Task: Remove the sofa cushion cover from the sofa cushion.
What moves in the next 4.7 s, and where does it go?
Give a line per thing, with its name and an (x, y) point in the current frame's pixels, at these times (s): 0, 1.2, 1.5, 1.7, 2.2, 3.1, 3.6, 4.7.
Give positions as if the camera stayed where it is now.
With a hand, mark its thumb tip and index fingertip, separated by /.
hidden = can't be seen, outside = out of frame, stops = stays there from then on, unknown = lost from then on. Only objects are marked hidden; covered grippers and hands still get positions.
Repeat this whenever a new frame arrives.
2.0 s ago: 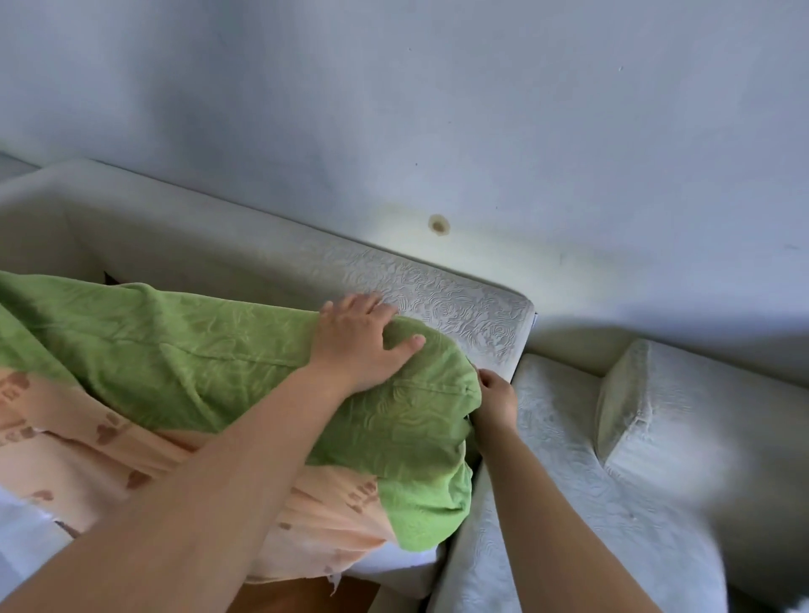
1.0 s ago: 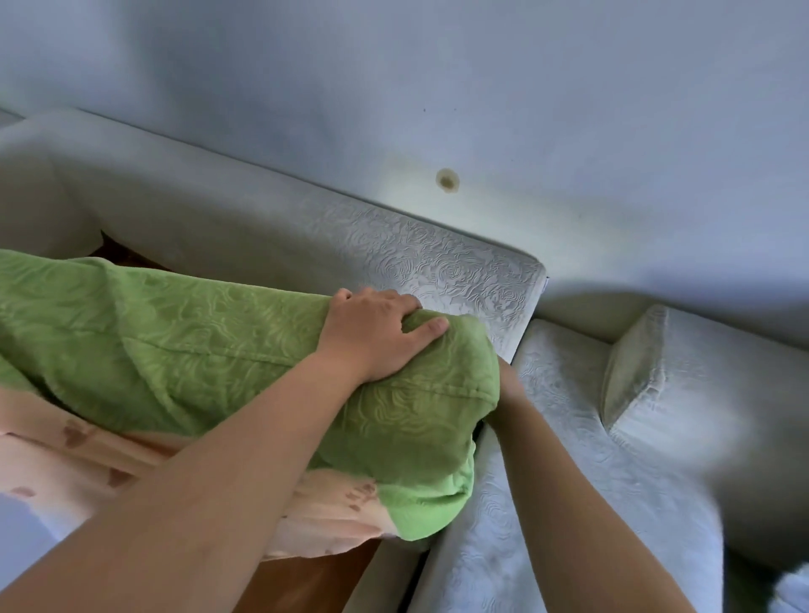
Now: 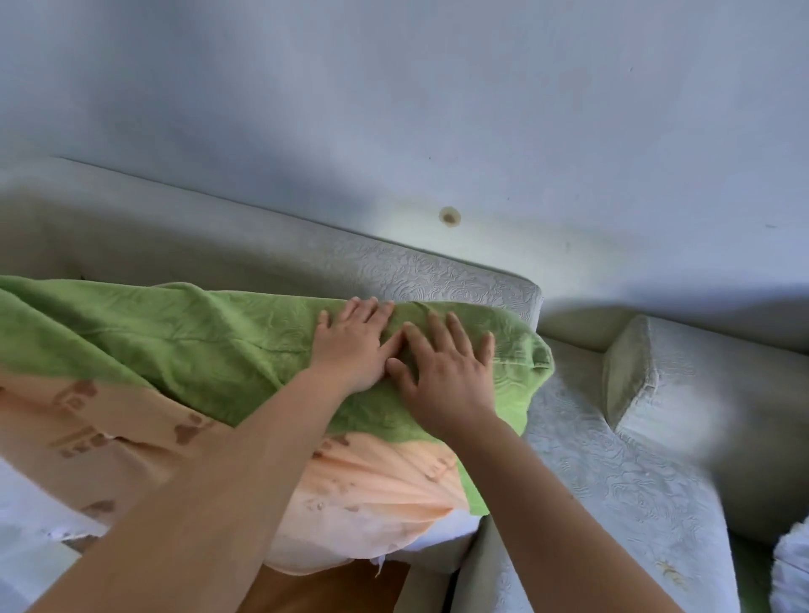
green and peach cushion cover: (234, 379) (95, 360) (78, 365) (27, 340) outside (34, 335) outside outside
white-lined foam sofa cushion: (38, 512) outside outside outside outside outside outside outside
left hand: (402, 327)/(391, 294) (149, 417)/(136, 418) (142, 419)/(128, 420) (81, 426)/(99, 368) (4, 327)/outside outside/(11, 395) outside/(15, 334) outside
right hand: (388, 356)/(405, 311) (255, 320)/(282, 287) (176, 305)/(216, 279) (172, 307)/(215, 285) (134, 291)/(163, 272) (78, 293)/(132, 261) (48, 308)/(114, 269) (69, 295)/(129, 261)

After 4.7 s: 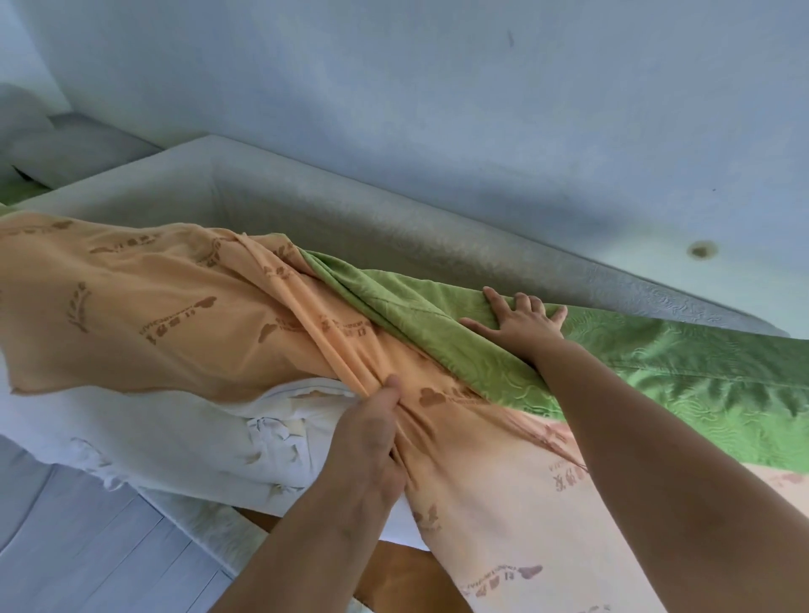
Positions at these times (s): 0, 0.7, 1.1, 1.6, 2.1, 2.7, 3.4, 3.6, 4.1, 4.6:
green and peach cushion cover: (379, 348) (381, 356) (402, 338) (414, 354) (433, 364) (430, 370) (431, 396) (438, 398) (400, 402) (316, 379)
white-lined foam sofa cushion: (202, 442) (184, 446) (194, 441) (217, 445) (238, 449) (218, 444) (229, 464) (225, 473) (88, 457) (74, 438)
left hand: (406, 373)/(416, 384) (357, 360)/(359, 347) (404, 350)/(420, 340) (375, 312)/(417, 311) (419, 339)/(436, 334) (420, 349)/(426, 343) (399, 395)/(382, 405) (381, 392)/(387, 377) (218, 382)/(225, 381) (246, 377)/(239, 371)
right hand: (462, 321)/(487, 285) (463, 321)/(488, 285) (465, 323)/(487, 286) (465, 328)/(488, 290) (467, 323)/(487, 291) (466, 321)/(487, 288) (475, 336)/(492, 294) (478, 356)/(490, 301) (487, 350)/(494, 300) (310, 318)/(335, 279)

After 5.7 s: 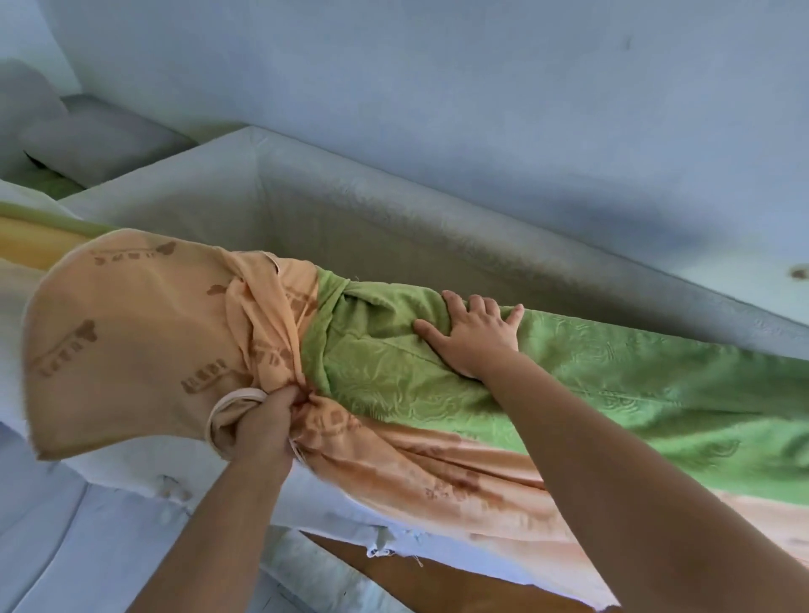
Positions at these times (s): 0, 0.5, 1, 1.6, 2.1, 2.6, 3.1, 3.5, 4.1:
green and peach cushion cover: (430, 404) (366, 380) (321, 325) (337, 314) (372, 336) (410, 321) (330, 321) (369, 314) (384, 323)
white-lined foam sofa cushion: (171, 474) (122, 472) (96, 427) (137, 426) (251, 428) (254, 433) (225, 425) (223, 422) (240, 425)
left hand: (304, 393)/(313, 392) (259, 336)/(296, 315) (255, 316)/(281, 313) (173, 263)/(267, 285) (291, 228)/(287, 258) (256, 230)/(270, 234) (217, 262)/(220, 256) (226, 262)/(238, 252) (250, 264)/(264, 256)
right hand: (417, 320)/(446, 292) (328, 308)/(349, 301) (339, 248)/(324, 248) (307, 297)/(294, 306) (254, 285)/(284, 310) (303, 262)/(323, 243) (291, 265)/(327, 241) (291, 289)/(324, 275) (288, 329)/(307, 345)

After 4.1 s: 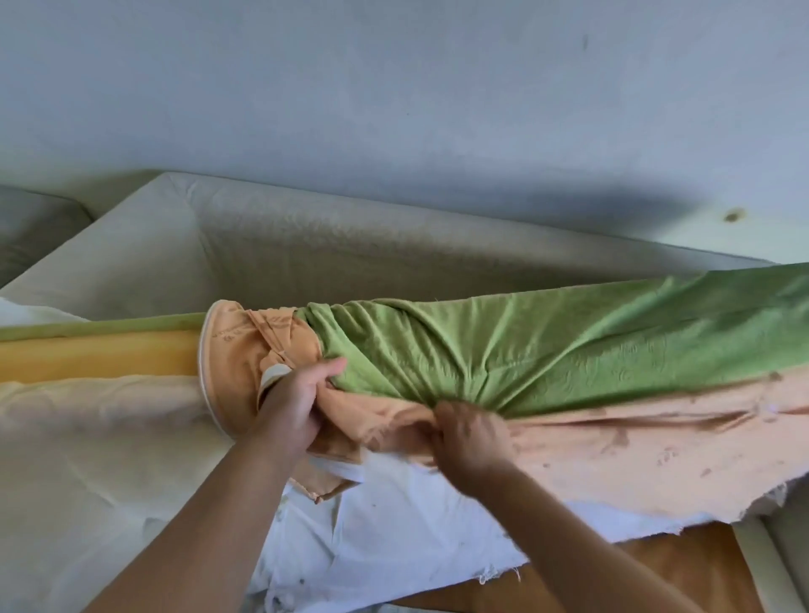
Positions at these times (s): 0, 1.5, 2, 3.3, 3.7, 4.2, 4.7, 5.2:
green and peach cushion cover: (544, 386) (553, 415) (531, 392) (393, 367) (247, 367) (249, 394) (199, 394) (144, 400)
white-lined foam sofa cushion: (354, 531) (354, 531) (354, 531) (178, 508) (176, 489) (155, 500) (112, 505) (135, 499)
left hand: (348, 362)/(356, 346) (285, 338)/(304, 339) (265, 385)/(266, 397) (121, 474)/(170, 366) (110, 320)/(121, 320) (120, 332)/(146, 331) outside (35, 366)/(87, 349)
right hand: (422, 422)/(442, 430) (417, 464)/(428, 449) (280, 338)/(306, 339) (236, 315)/(235, 329) (122, 362)/(129, 365) (70, 355)/(128, 380) (43, 348)/(72, 335) outside

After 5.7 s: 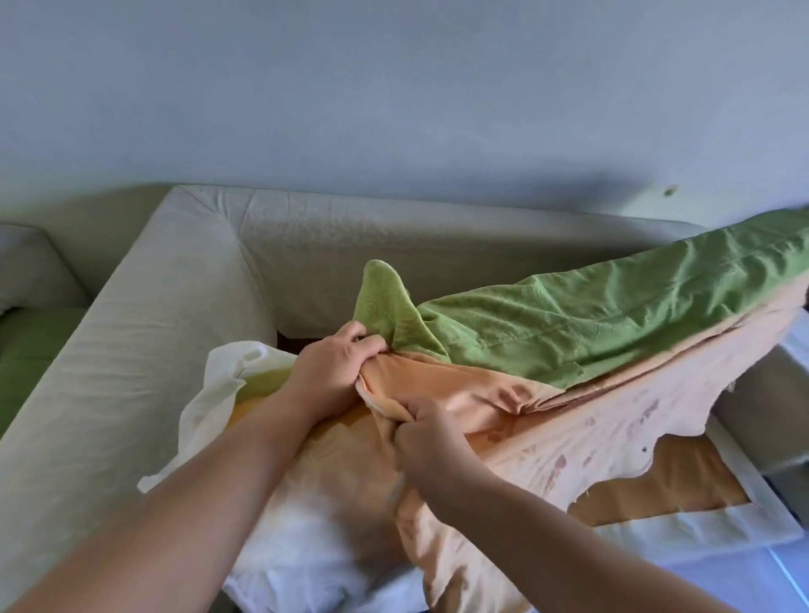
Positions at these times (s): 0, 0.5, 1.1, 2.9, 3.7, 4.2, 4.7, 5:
green and peach cushion cover: (562, 379) (556, 374) (521, 371) (420, 309) (431, 317) (422, 338) (437, 359) (422, 352)
white-lined foam sofa cushion: (335, 512) (329, 518) (311, 504) (290, 459) (283, 498) (293, 514) (301, 528) (294, 509)
left hand: (378, 364)/(385, 347) (352, 342)/(350, 334) (243, 359)/(235, 341) (294, 357)/(300, 361) (298, 375)/(282, 345) unknown
right hand: (389, 431)/(378, 454) (331, 377)/(353, 322) (364, 345)/(361, 349) (254, 317)/(270, 327) (263, 303)/(286, 321) (273, 387)/(295, 390) (274, 411)/(286, 404) (269, 379)/(285, 377)

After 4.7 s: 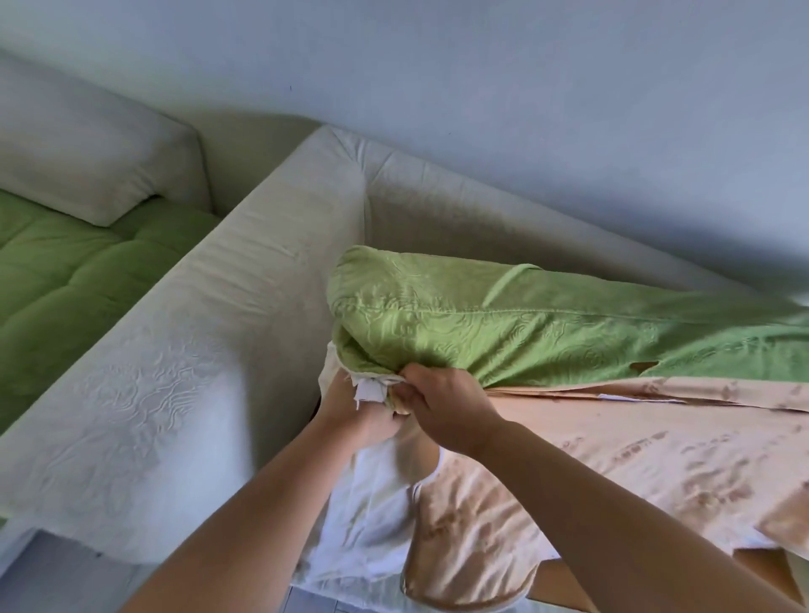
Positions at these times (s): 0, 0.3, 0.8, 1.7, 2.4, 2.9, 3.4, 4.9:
green and peach cushion cover: (588, 392) (577, 378) (560, 392) (560, 405) (613, 402) (637, 374) (636, 382) (604, 404)
white-lined foam sofa cushion: (367, 506) (369, 486) (366, 498) (365, 528) (391, 523) (420, 494) (411, 500) (423, 530)
left hand: (411, 389)/(397, 367) (351, 374)/(369, 370) (341, 375)/(345, 373) (327, 447)/(331, 447) (450, 331)/(404, 266) (439, 326)/(396, 278) (438, 328)/(395, 281) (495, 342)/(451, 285)
right hand: (399, 381)/(401, 376) (396, 345)/(406, 348) (383, 413)/(400, 424) (378, 450)/(385, 439) (434, 464)/(416, 436) (523, 360)/(516, 357) (510, 407)/(508, 365) (460, 447)/(450, 448)

